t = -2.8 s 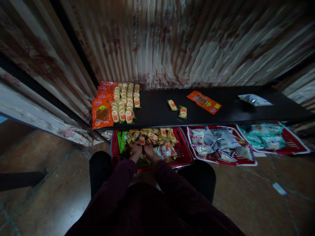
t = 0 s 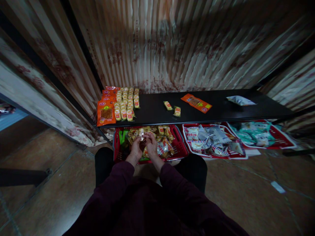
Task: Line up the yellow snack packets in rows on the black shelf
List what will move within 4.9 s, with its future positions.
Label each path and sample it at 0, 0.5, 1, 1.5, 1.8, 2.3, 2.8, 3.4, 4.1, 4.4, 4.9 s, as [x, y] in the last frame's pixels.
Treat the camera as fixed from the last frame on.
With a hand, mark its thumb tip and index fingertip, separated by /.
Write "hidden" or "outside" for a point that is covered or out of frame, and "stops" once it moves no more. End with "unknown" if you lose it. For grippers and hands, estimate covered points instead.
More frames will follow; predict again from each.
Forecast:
yellow snack packet with red label: [142, 134] [142, 131] [143, 128] [141, 125] [141, 124] [142, 124] [144, 124] [144, 124] [142, 120] [142, 118] [142, 114]
left hand: [141, 137]/[141, 137] [141, 133]/[145, 134] [141, 132]/[144, 132] [141, 129]/[144, 130] [142, 127]/[144, 128] [142, 129]/[141, 124] [144, 132]/[142, 126] [145, 130]/[142, 126] [141, 127]/[141, 123] [140, 125]/[139, 120] [140, 121]/[139, 116]
right hand: [148, 139]/[146, 134] [148, 137]/[145, 132] [148, 137]/[144, 130] [145, 134]/[142, 128] [144, 134]/[142, 127] [143, 131]/[143, 126] [146, 129]/[144, 127] [147, 128]/[146, 124] [145, 125]/[144, 122] [144, 123]/[144, 119] [144, 119]/[143, 115]

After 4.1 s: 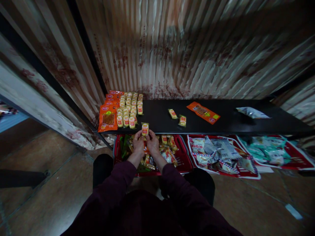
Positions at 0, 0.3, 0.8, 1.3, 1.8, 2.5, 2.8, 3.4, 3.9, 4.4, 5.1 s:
yellow snack packet with red label: [145, 129] [145, 127] [145, 123] [145, 120] [144, 117] [144, 114] [143, 114] [142, 113] stops
left hand: [144, 137]/[143, 131] [143, 134]/[142, 129] [143, 130]/[142, 124] [143, 128]/[143, 122] [143, 126]/[143, 121] [143, 123]/[143, 118] [143, 120]/[142, 117] stops
right hand: [147, 134]/[147, 130] [147, 132]/[146, 128] [147, 128]/[146, 123] [147, 125]/[146, 120] [146, 122]/[145, 118] [146, 119]/[145, 115] stops

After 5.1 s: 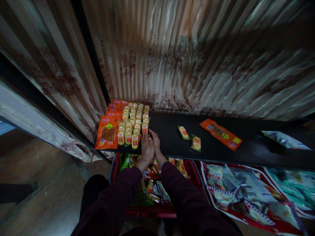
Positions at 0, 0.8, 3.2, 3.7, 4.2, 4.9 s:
yellow snack packet with red label: hidden hidden [148, 186] [147, 181] [144, 177] [145, 176]
left hand: [149, 139]/[148, 133] [150, 161]/[152, 156] [146, 194]/[145, 187] [146, 187]/[146, 182] [144, 180]/[143, 176] [141, 178]/[141, 172]
right hand: [149, 137]/[148, 131] [152, 159]/[147, 151] [148, 199]/[148, 193] [147, 194]/[145, 186] [147, 189]/[144, 177] [148, 188]/[147, 175]

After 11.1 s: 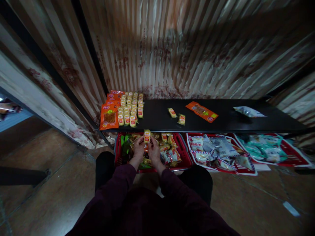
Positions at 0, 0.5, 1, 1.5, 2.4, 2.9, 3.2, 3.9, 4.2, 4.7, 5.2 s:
yellow snack packet with red label: [147, 136] [147, 129] [145, 123] [144, 119] [142, 116] [142, 116] stops
right hand: [149, 142]/[150, 136] [149, 135]/[149, 130] [148, 128]/[148, 123] [146, 124]/[146, 119] [144, 120]/[145, 116] [144, 120]/[146, 116] [143, 120]/[145, 116] stops

